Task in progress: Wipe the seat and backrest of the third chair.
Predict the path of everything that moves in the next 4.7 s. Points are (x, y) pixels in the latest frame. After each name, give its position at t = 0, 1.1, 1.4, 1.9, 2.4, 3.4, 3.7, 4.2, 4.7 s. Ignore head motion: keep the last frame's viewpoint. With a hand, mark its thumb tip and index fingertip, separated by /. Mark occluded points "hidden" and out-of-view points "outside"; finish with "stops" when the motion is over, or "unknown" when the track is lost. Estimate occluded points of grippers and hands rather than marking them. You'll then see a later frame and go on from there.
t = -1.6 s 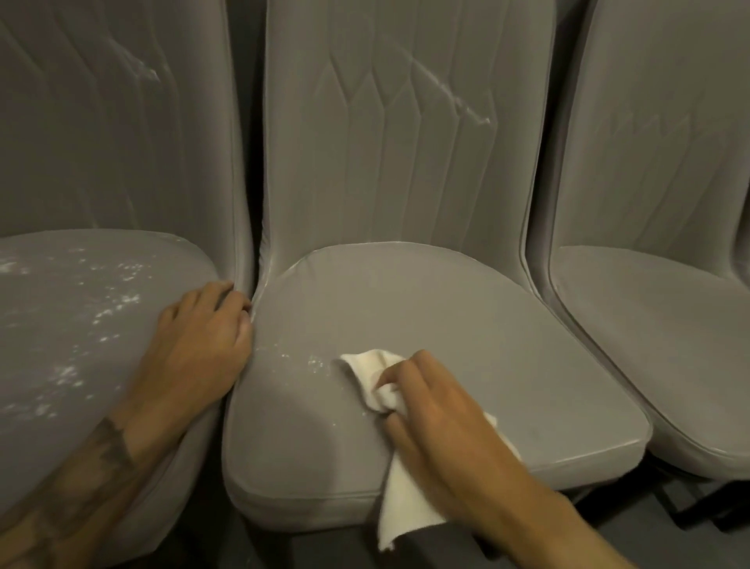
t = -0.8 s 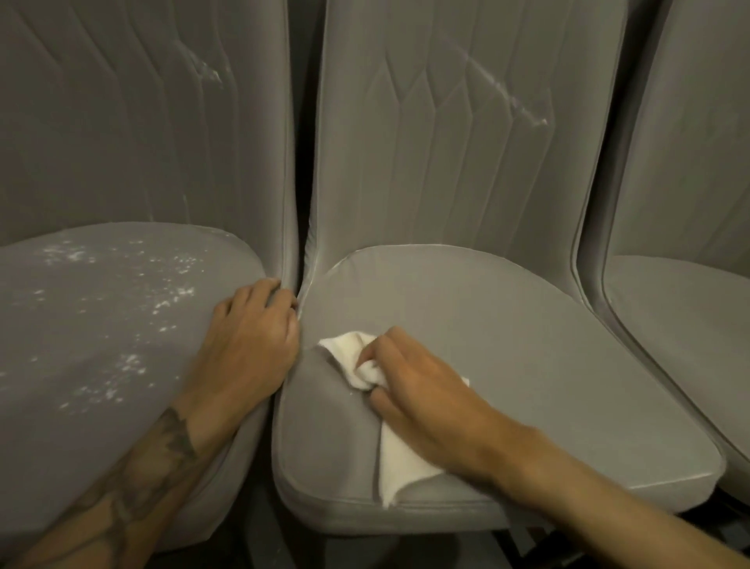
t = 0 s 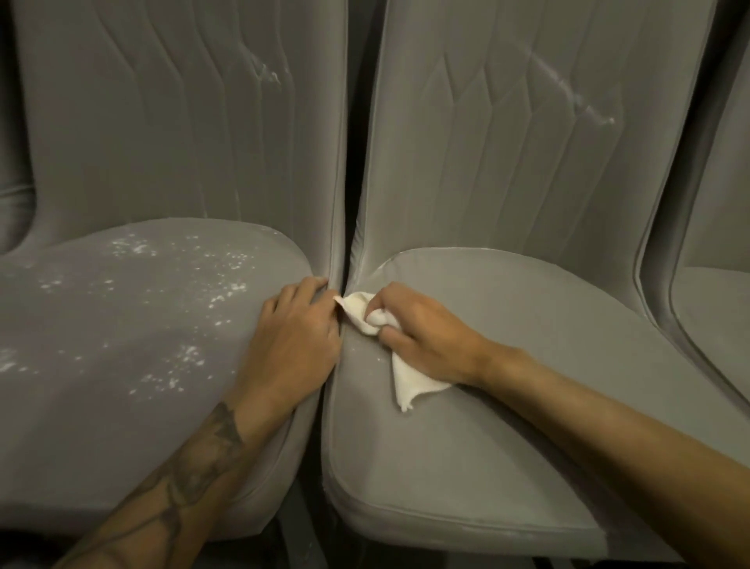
white cleaning cloth: (389, 334) (361, 355) (358, 314) (353, 377) (364, 399) (361, 379) (358, 374) (345, 470) (402, 509)
left hand: (328, 313)/(334, 304) (299, 334)/(316, 302) (293, 333)/(311, 309) (298, 339)/(293, 324) (297, 348)/(292, 326) (297, 349)/(290, 330) (297, 349)/(291, 327) (300, 348)/(294, 326) (336, 366)/(336, 346)
right hand: (379, 327)/(372, 314) (352, 348)/(345, 338) (355, 308)/(353, 300) (343, 368)/(340, 360) (353, 389)/(346, 379) (351, 368)/(349, 362) (350, 365)/(347, 355) (335, 480)/(347, 463) (392, 532)/(407, 515)

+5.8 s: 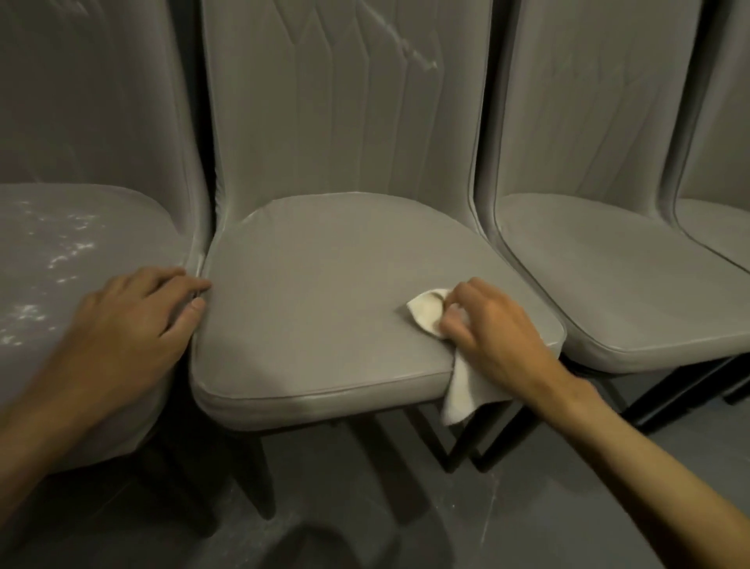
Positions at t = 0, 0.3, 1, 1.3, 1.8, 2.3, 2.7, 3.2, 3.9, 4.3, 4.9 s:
white cleaning cloth: (448, 333) (441, 269) (407, 216) (439, 231) (425, 219) (377, 203) (363, 203) (324, 203) (325, 204) (299, 202) (256, 222)
left hand: (198, 300)/(203, 289) (198, 300)/(206, 292) (229, 242)/(223, 256) (229, 236)/(220, 254) (227, 238)/(229, 239) (226, 236)/(221, 243) (222, 248)/(227, 241) (223, 248)/(228, 244) (223, 248)/(226, 243) (221, 248)/(226, 241) (217, 245)/(225, 239)
right hand: (442, 312)/(450, 316) (440, 253)/(457, 237) (418, 203)/(420, 203) (446, 226)/(447, 228) (435, 213)/(433, 212) (386, 196)/(385, 190) (372, 196)/(370, 189) (328, 195)/(323, 187) (338, 190)/(334, 193) (302, 193)/(283, 193) (261, 221)/(242, 223)

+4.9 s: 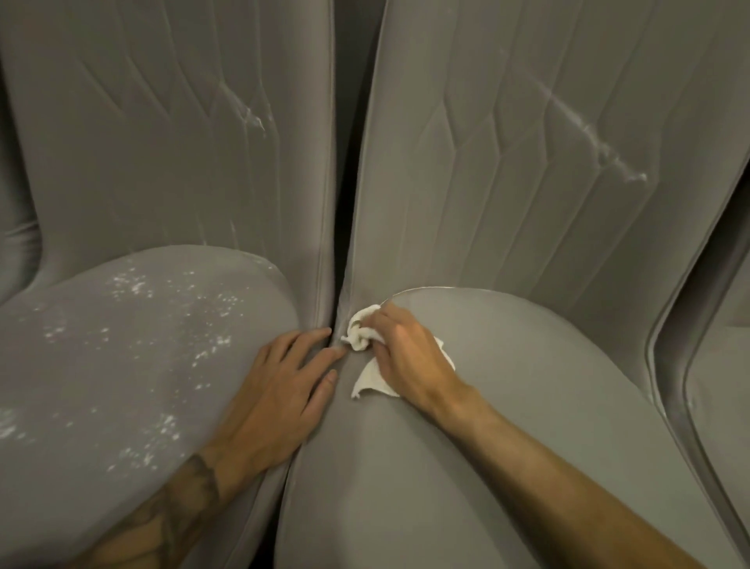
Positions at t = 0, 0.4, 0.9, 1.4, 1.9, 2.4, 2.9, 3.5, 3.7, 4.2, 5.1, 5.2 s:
white cleaning cloth: (373, 347) (369, 347) (345, 340) (337, 400) (381, 345) (649, 69) (699, 10) outside (646, 94) (615, 143) (580, 199) (561, 259)
left hand: (330, 372)/(339, 352) (328, 372)/(338, 353) (299, 365)/(304, 346) (306, 371)/(304, 354) (332, 317)/(332, 287) (418, 112)/(408, 46) (417, 97)/(405, 37) stops
right hand: (378, 345)/(358, 348) (379, 339)/(359, 337) (360, 332)/(345, 325) (336, 391)/(314, 386) (389, 323)/(373, 313) (683, 62)/(686, 22) outside outside (637, 107)/(649, 103) (615, 156)/(623, 146) (583, 211)/(585, 197) (565, 275)/(559, 260)

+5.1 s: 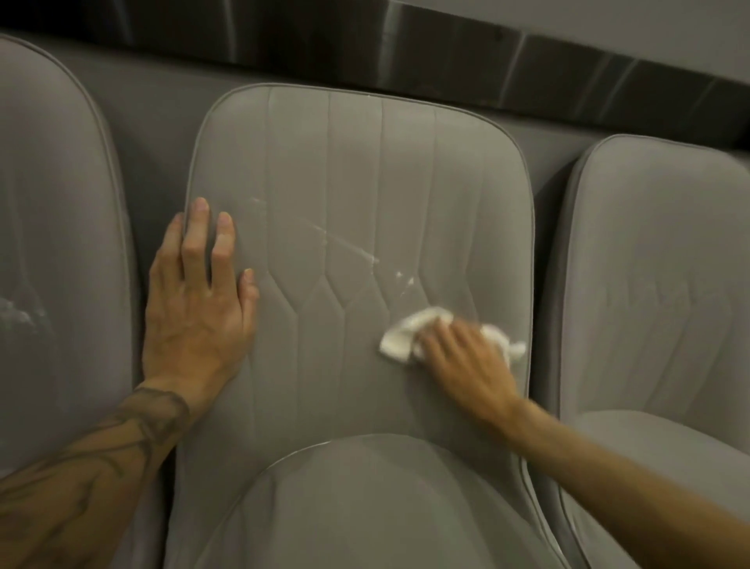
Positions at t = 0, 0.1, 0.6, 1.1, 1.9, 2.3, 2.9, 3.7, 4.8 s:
white cleaning cloth: (427, 336) (427, 392) (435, 381) (434, 243) (408, 261) (408, 274) (382, 398) (381, 308) (356, 283)
right hand: (432, 346)/(429, 333) (434, 408)/(425, 394) (428, 379)/(419, 366) (426, 216)/(442, 213) (400, 239)/(411, 234) (408, 259)/(418, 263) (385, 407)/(377, 394) (385, 302)/(386, 292) (353, 267)/(362, 265)

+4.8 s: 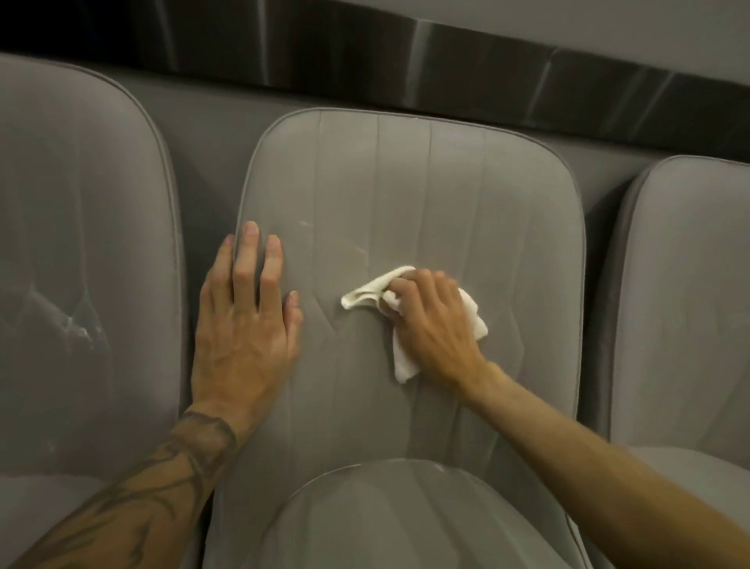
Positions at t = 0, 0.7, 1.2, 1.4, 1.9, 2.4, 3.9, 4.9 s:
white cleaning cloth: (396, 307) (396, 245) (376, 357) (378, 310) (365, 335) (353, 272) (331, 394) (271, 227)
left hand: (281, 292)/(261, 239) (281, 291)/(261, 240) (282, 291)/(262, 240) (282, 290)/(262, 239) (283, 290)/(262, 239) (282, 290)/(263, 238) (277, 290)/(266, 238) (219, 296)/(203, 240)
right hand: (394, 291)/(403, 288) (399, 214)/(413, 214) (377, 345)/(374, 334) (385, 296)/(387, 291) (367, 320)/(369, 316) (352, 250)/(364, 255) (333, 387)/(332, 372) (271, 215)/(287, 213)

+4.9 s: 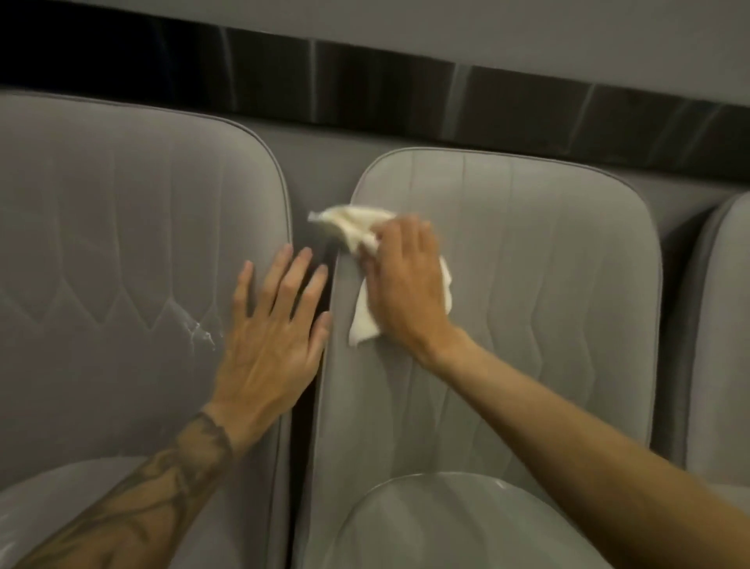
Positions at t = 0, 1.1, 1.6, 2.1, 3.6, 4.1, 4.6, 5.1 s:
white cleaning cloth: (367, 251) (348, 436) (370, 487) (356, 432) (529, 535) (416, 507) outside outside
left hand: (320, 311)/(308, 261) (313, 310)/(306, 305) (329, 316)/(305, 307) (329, 315)/(304, 306) outside/(302, 537) outside outside outside
right hand: (369, 241)/(380, 239) (347, 425)/(350, 413) (378, 447)/(376, 452) (381, 391)/(380, 400) (543, 544)/(556, 537) (427, 484)/(427, 473) (342, 557)/(342, 536) outside

